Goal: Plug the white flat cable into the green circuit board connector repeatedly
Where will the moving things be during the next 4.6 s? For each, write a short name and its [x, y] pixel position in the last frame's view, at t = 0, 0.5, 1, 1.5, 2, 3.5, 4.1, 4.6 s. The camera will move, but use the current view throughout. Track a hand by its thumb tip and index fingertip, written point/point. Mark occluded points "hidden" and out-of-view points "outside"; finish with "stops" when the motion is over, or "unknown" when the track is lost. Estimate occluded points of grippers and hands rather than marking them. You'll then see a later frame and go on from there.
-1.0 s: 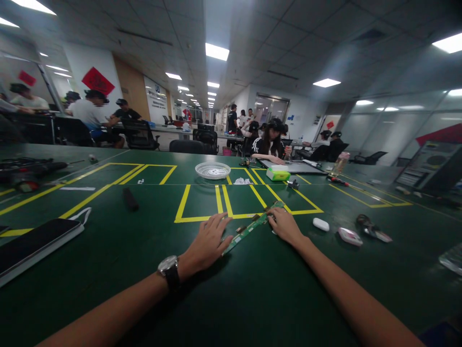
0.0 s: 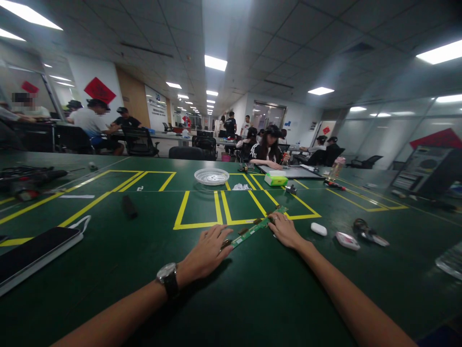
long green circuit board: [254, 228] [253, 228] [239, 273] [241, 284] [242, 281] [239, 278] [248, 230] [249, 230]
white flat ribbon cable: hidden hidden [290, 239] [280, 242] [265, 267] [260, 271] [276, 246] [278, 246]
left hand: [232, 247]/[234, 231] [233, 246]/[235, 232] [228, 249]/[235, 235] [235, 260]/[238, 239] [235, 261]/[238, 240] [231, 241]/[233, 231] [225, 234]/[229, 227] [227, 235]/[230, 228]
right hand: [269, 223]/[267, 218] [268, 223]/[265, 216] [245, 260]/[234, 255] [274, 229]/[268, 226] [251, 252]/[247, 251] [248, 255]/[232, 250] [266, 224]/[263, 220] [266, 224]/[263, 218]

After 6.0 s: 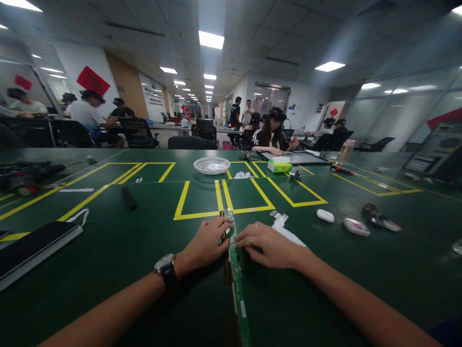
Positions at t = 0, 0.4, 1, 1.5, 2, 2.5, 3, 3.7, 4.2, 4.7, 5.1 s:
long green circuit board: [236, 270] [237, 273] [239, 273] [235, 272] [235, 267] [250, 221] [252, 220] [251, 221] [244, 241] [237, 267] [238, 268]
white flat ribbon cable: [286, 232] [277, 236] [261, 263] [260, 261] [259, 262] [274, 227] hidden hidden hidden hidden [275, 243]
left hand: [230, 239]/[236, 229] [236, 247]/[238, 228] [235, 246]/[237, 227] [236, 247]/[241, 230] [227, 226]/[229, 210] [225, 225]/[228, 213] [230, 228]/[232, 219] [231, 229]/[233, 221] [227, 232]/[232, 219] [239, 255]/[239, 229] [239, 253]/[240, 228]
right hand: [250, 245]/[238, 245] [271, 221]/[268, 219] [246, 243]/[242, 238] [245, 243]/[237, 232] [243, 245]/[230, 235] [271, 210]/[270, 208] [268, 212]/[270, 207] [267, 214]/[268, 204] [262, 222]/[255, 218] [267, 220]/[263, 215] [262, 228]/[260, 224]

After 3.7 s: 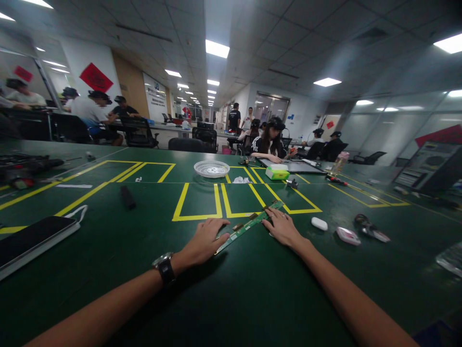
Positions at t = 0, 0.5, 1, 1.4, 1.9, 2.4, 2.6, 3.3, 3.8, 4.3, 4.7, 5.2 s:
long green circuit board: [248, 226] [240, 245] [233, 271] [234, 271] [234, 271] [231, 273] [232, 271] [242, 231] [247, 226] [246, 226] [237, 266] [234, 274]
white flat ribbon cable: hidden hidden hidden [271, 248] [258, 265] [258, 264] [259, 264] [281, 240] [280, 242] [281, 243] [278, 227] [284, 243]
left hand: [229, 232]/[231, 224] [224, 235]/[230, 223] [236, 258]/[237, 233] [236, 257]/[238, 232] [236, 257]/[238, 232] [235, 261]/[241, 228] [236, 256]/[239, 224] [224, 223]/[227, 212] [227, 227]/[229, 216] [226, 226]/[229, 216] [234, 248]/[236, 222] [236, 260]/[238, 231]
right hand: [264, 219]/[265, 210] [258, 227]/[252, 223] [264, 225]/[260, 220] [259, 233]/[257, 229] [242, 247]/[242, 240] [242, 249]/[240, 243] [243, 248]/[238, 239] [270, 215]/[266, 215] [268, 216]/[266, 214] [267, 217]/[264, 212] [252, 245]/[237, 238] [271, 226]/[269, 222]

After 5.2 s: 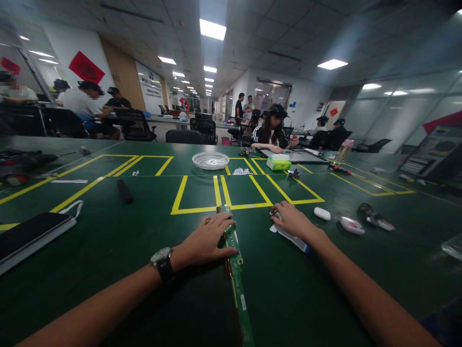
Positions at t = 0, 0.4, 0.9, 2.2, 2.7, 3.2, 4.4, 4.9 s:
long green circuit board: [235, 266] [235, 266] [236, 266] [234, 256] [247, 218] [248, 215] [235, 269] [236, 268]
white flat ribbon cable: [286, 234] [266, 256] [261, 259] [259, 249] [270, 226] [271, 227] [280, 240] [262, 260]
left hand: [237, 252]/[239, 223] [237, 251]/[237, 224] [238, 251]/[238, 224] [224, 217]/[225, 203] [223, 215]/[225, 204] [225, 219]/[227, 206] [235, 245]/[237, 222] [235, 244]/[236, 222]
right hand: [272, 217]/[270, 213] [249, 238]/[244, 231] [244, 241]/[241, 238] [246, 230]/[237, 226] [266, 207]/[264, 206] [266, 208]/[262, 203] [264, 222]/[258, 216] [246, 239]/[239, 229]

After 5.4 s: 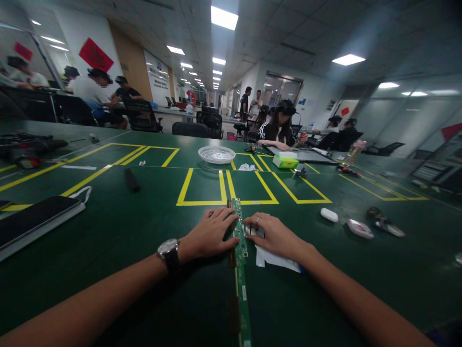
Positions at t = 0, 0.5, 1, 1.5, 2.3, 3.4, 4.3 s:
long green circuit board: [240, 262] [240, 262] [237, 265] [236, 266] [236, 259] [255, 211] [243, 250]
white flat ribbon cable: [269, 256] [269, 257] [271, 258] [270, 257] [272, 265] [291, 235] [291, 224]
left hand: [240, 240]/[241, 218] [240, 240]/[241, 219] [240, 242]/[244, 222] [240, 242]/[244, 223] [241, 238]/[246, 215] [226, 206]/[229, 200] [237, 228]/[239, 211]
right hand: [251, 236]/[243, 225] [250, 237]/[242, 225] [251, 239]/[244, 228] [250, 239]/[247, 226] [251, 244]/[239, 238] [275, 206]/[274, 204] [254, 241]/[239, 234]

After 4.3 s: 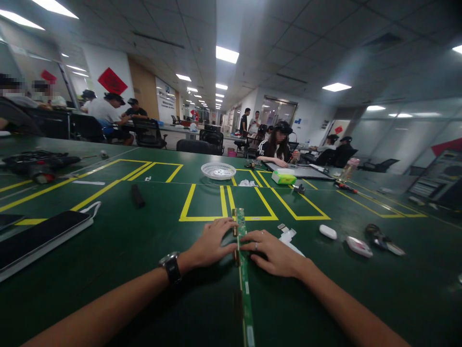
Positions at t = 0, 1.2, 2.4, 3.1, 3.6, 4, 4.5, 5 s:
long green circuit board: [243, 268] [242, 277] [238, 279] [237, 277] [234, 263] [248, 235] stops
white flat ribbon cable: [289, 241] [265, 272] [263, 268] [263, 268] [266, 254] [272, 242] [273, 243] hidden
left hand: [237, 245]/[239, 227] [241, 260]/[244, 234] [240, 265]/[245, 226] [241, 259]/[243, 219] [228, 224]/[225, 206] [228, 224]/[226, 208] [229, 226]/[229, 211] [231, 228]/[233, 216]
right hand: [253, 258]/[239, 251] [249, 248]/[246, 242] [248, 251]/[242, 242] [249, 251]/[240, 245] [258, 233]/[251, 230] [269, 223]/[268, 221] [268, 225]/[267, 218] [264, 229]/[258, 222]

